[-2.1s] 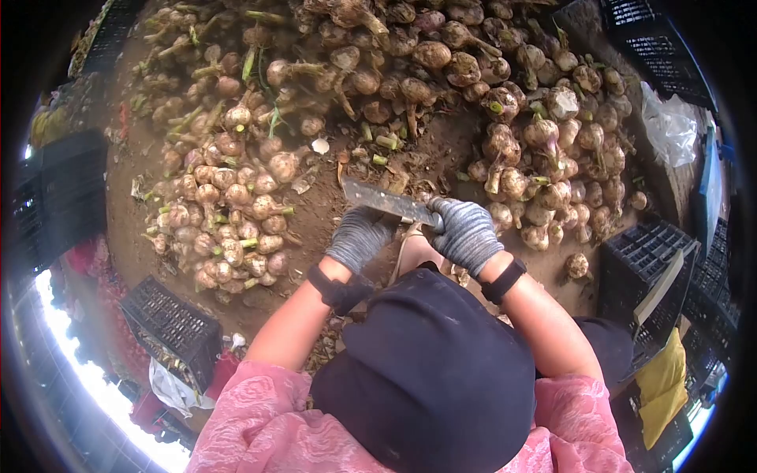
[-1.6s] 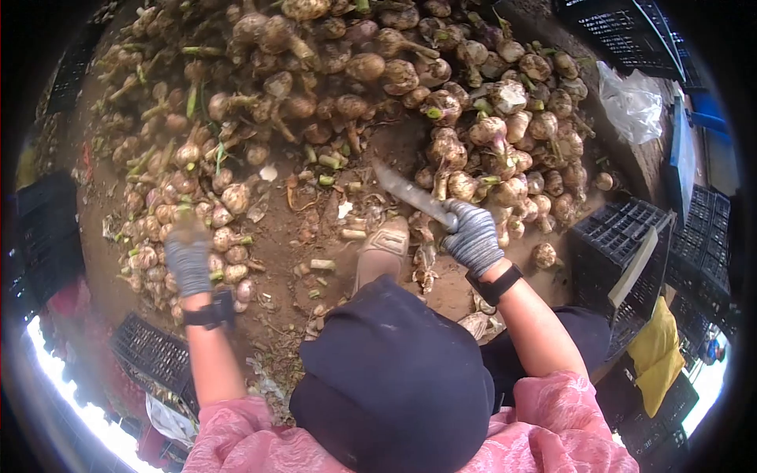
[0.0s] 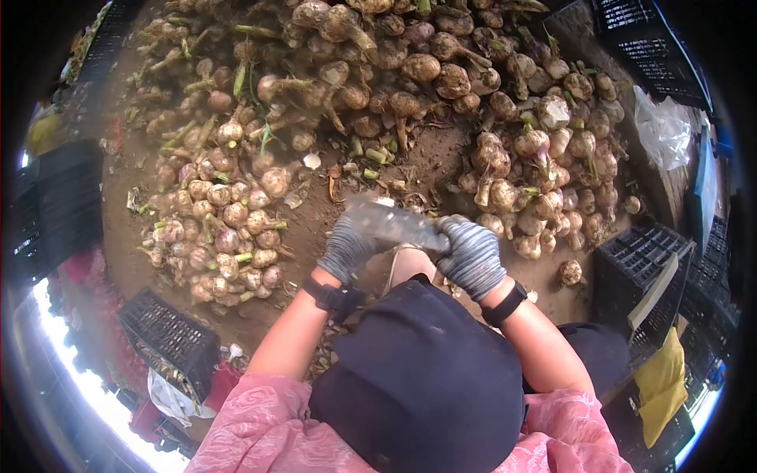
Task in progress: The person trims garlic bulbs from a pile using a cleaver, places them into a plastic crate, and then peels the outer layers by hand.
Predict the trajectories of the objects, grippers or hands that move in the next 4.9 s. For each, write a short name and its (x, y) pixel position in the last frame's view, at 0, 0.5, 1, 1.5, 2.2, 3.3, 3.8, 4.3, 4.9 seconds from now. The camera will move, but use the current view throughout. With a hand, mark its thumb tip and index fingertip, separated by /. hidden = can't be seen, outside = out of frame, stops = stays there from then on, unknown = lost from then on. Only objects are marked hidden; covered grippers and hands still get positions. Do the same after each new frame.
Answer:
steel cleaver: (396, 225) (540, 170) (586, 182) (389, 229) (363, 294) (410, 220) (467, 201) (453, 194) (368, 256)
garlic bulb: (376, 206) (443, 172) hidden hidden hidden hidden hidden hidden hidden
garlic bulb: (452, 80) (452, 80) (455, 86) (408, 199) (367, 265) (366, 235) hidden hidden (313, 238)
garlic bulb: (406, 104) (406, 104) (406, 104) (406, 104) (406, 104) (406, 104) (406, 104) (415, 158) (385, 227)
left hand: (390, 236)/(382, 211) (436, 220)/(427, 161) (439, 100)/(456, 65) (406, 222)/(411, 202) (379, 321)/(376, 278) (387, 246)/(399, 228) (366, 183)/(345, 145) (427, 180)/(417, 144) (388, 249)/(386, 221)
right hand: (434, 249)/(435, 230) (509, 195)/(521, 190) (548, 214)/(556, 213) (447, 246)/(446, 231) (425, 291)/(430, 265) (458, 244)/(456, 234) (484, 247)/(491, 229) (484, 230)/(485, 214) (423, 269)/(423, 255)

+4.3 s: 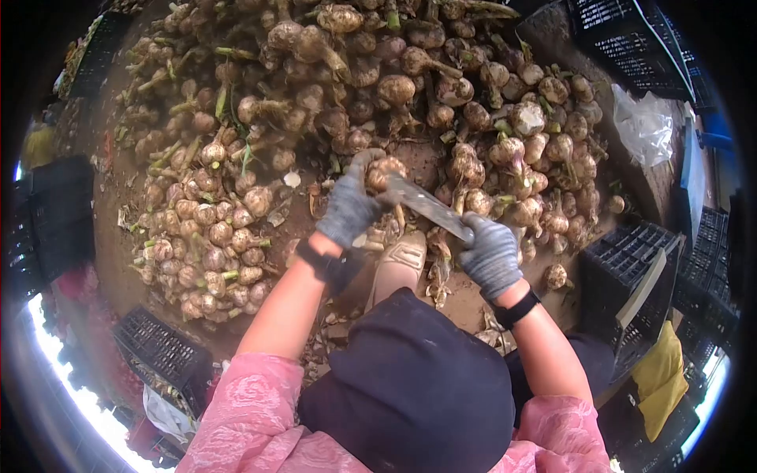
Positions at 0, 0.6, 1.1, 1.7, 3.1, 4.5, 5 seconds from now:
steel cleaver: (426, 207) (345, 271) (368, 278) (366, 254) (399, 219) (352, 236) (422, 216)
garlic bulb: (386, 174) (361, 241) (356, 261) (351, 248) hidden hidden hidden
garlic bulb: hidden hidden hidden hidden (347, 172) (344, 244) (247, 231)
left hand: (400, 195)/(389, 160) (364, 263)/(362, 236) (372, 288)/(370, 268) (373, 280)/(378, 259) (359, 197)/(338, 157) (349, 263)/(364, 249) (341, 183)/(330, 150)
right hand: (458, 241)/(459, 225) (398, 281)/(399, 268) (413, 289)/(416, 269) (421, 265)/(416, 253) (439, 240)/(438, 228) (410, 250)/(411, 243) (446, 256)/(452, 237)

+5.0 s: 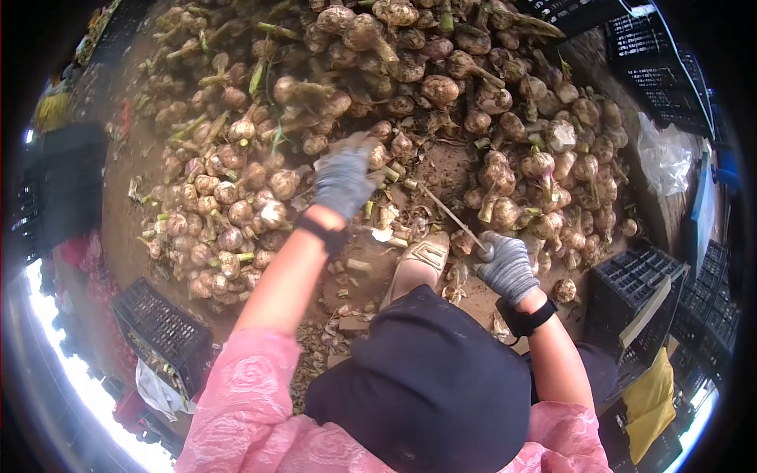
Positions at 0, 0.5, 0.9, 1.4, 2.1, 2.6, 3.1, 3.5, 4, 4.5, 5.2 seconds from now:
steel cleaver: (453, 218) (393, 220) (464, 216) (459, 168) (385, 265) (440, 242) (470, 221) (471, 219) (516, 209) (575, 248) (633, 296)
garlic bulb: (376, 154) (385, 203) (379, 220) (338, 213) stops
garlic bulb: hidden hidden hidden (407, 233) (406, 236) (386, 262) (259, 184) hidden hidden hidden hidden
small garlic bulb with stalk: hidden (382, 133) (382, 133) (382, 133) (382, 133) (382, 133) (382, 133) (389, 130) (280, 290) (157, 401) hidden
left hand: (376, 175)/(368, 141) (409, 223)/(407, 198) (398, 225)/(395, 201) (409, 235)/(413, 210) (370, 225)/(407, 225) (394, 284)/(394, 248) (295, 207)/(275, 171) (396, 149)/(410, 131) (281, 282)/(287, 281) (156, 397)/(157, 387) (386, 155)/(367, 124)
right hand: (473, 260)/(480, 241) (445, 246)/(442, 232) (483, 248)/(484, 236) (423, 234)/(431, 219) (435, 280)/(437, 259) (468, 268)/(466, 250) (490, 255)/(490, 236) (485, 249)/(492, 236) (545, 237)/(544, 221) (644, 221)/(651, 203) (617, 316)/(624, 314)

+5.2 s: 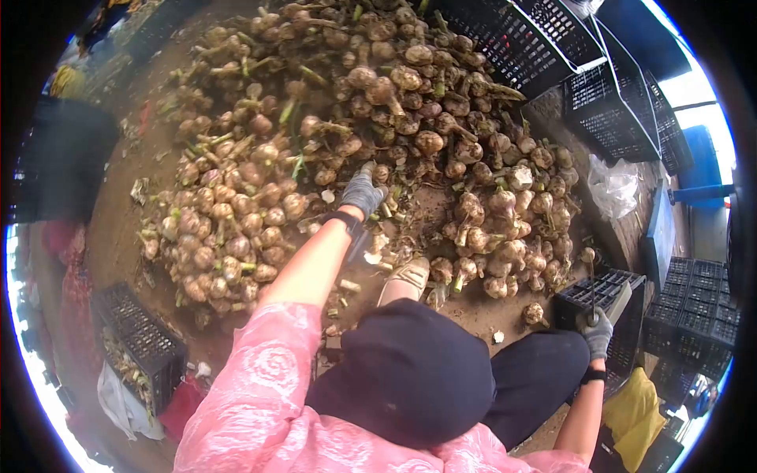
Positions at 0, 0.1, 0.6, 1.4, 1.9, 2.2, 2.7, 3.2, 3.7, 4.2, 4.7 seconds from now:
steel cleaver: (594, 296) (596, 289) (592, 288) (584, 286) (612, 394) (619, 364) (600, 201) (584, 222) (567, 240) (555, 244) (559, 236)
small garlic bulb: (380, 173) (382, 173) (183, 291) hidden hidden hidden hidden hidden hidden hidden hidden
left hand: (383, 190)/(370, 164) (388, 186)/(371, 166) (191, 278)/(199, 269) (326, 141)/(319, 122) (399, 97)/(378, 61) (399, 116)/(385, 77) (384, 218)/(370, 184) (408, 155)/(403, 145) (405, 152)/(405, 141) (410, 166)/(401, 146) (390, 124)/(375, 103)
right hand: (582, 315)/(588, 312) (581, 326)/(587, 324) (582, 287)/(585, 274) (570, 320)/(577, 316) (600, 404)/(603, 402) (610, 377)/(614, 375) (577, 241)/(579, 234) (553, 258)/(556, 251) (538, 276)/(542, 269) (527, 280)/(532, 272) (531, 274)/(536, 267)

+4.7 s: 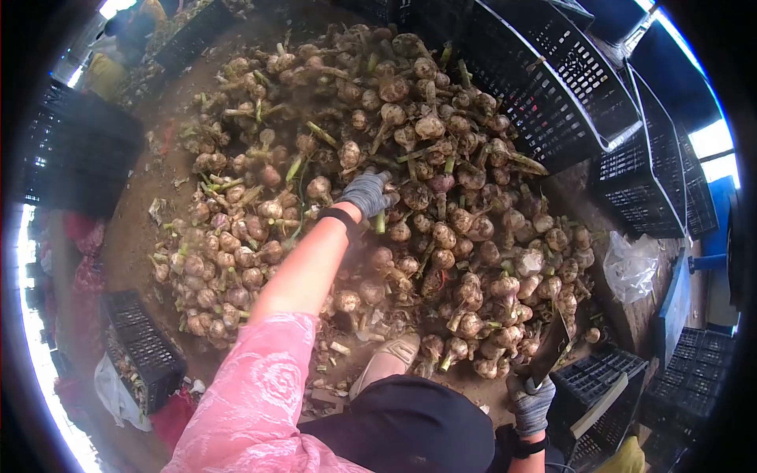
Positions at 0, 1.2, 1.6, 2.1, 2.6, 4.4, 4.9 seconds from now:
steel cleaver: (550, 343) (616, 345) hidden hidden hidden hidden (603, 378)
garlic bulb with stalk: hidden (368, 230) (236, 80) hidden hidden hidden hidden
left hand: (395, 196)/(384, 169) (367, 251)/(372, 227) (235, 102)/(241, 95) unknown
right hand: (510, 379)/(518, 372) (584, 382)/(590, 377) (567, 464)/(575, 462) unknown

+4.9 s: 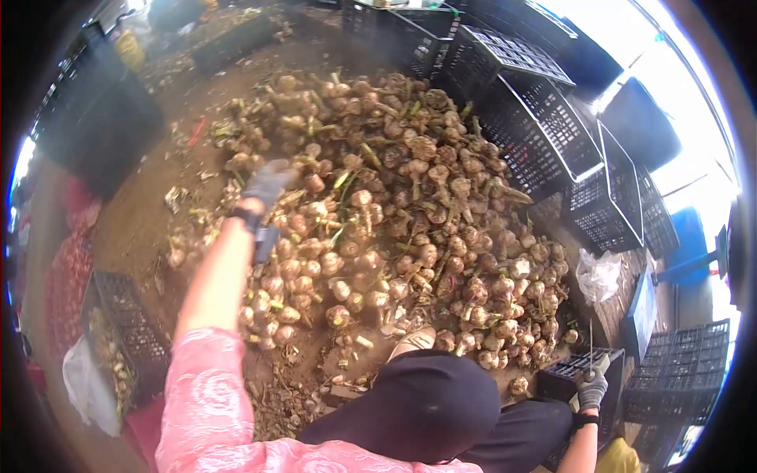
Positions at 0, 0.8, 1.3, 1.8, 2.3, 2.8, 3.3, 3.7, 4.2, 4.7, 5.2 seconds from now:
steel cleaver: (590, 345) (521, 312) (465, 285) (402, 318) (394, 330) (392, 334) (397, 326) (392, 311) (437, 299) (402, 314) (445, 325)
garlic bulb: hidden (418, 149) (420, 302) (411, 308) (404, 315) (402, 315) (403, 313) (401, 308) (401, 307) (397, 322) (375, 346)
left hand: (290, 172)/(286, 163) (421, 152)/(418, 136) (425, 286)/(425, 287) (412, 324)/(420, 311) (406, 335)/(406, 321) (408, 332)/(416, 323) (409, 331)/(414, 323) (414, 328)/(406, 314) (406, 320)/(403, 294) (416, 332)/(417, 326) (373, 353)/(380, 333)
right hand: (579, 374)/(587, 372) (590, 413)/(594, 411) (464, 311)/(468, 304) (428, 337)/(432, 325) (423, 344)/(424, 333) (426, 342)/(425, 334) (424, 340)/(422, 334) (418, 337)/(418, 329) (448, 324)/(452, 320) (435, 330)/(434, 326) (471, 340)/(467, 337)

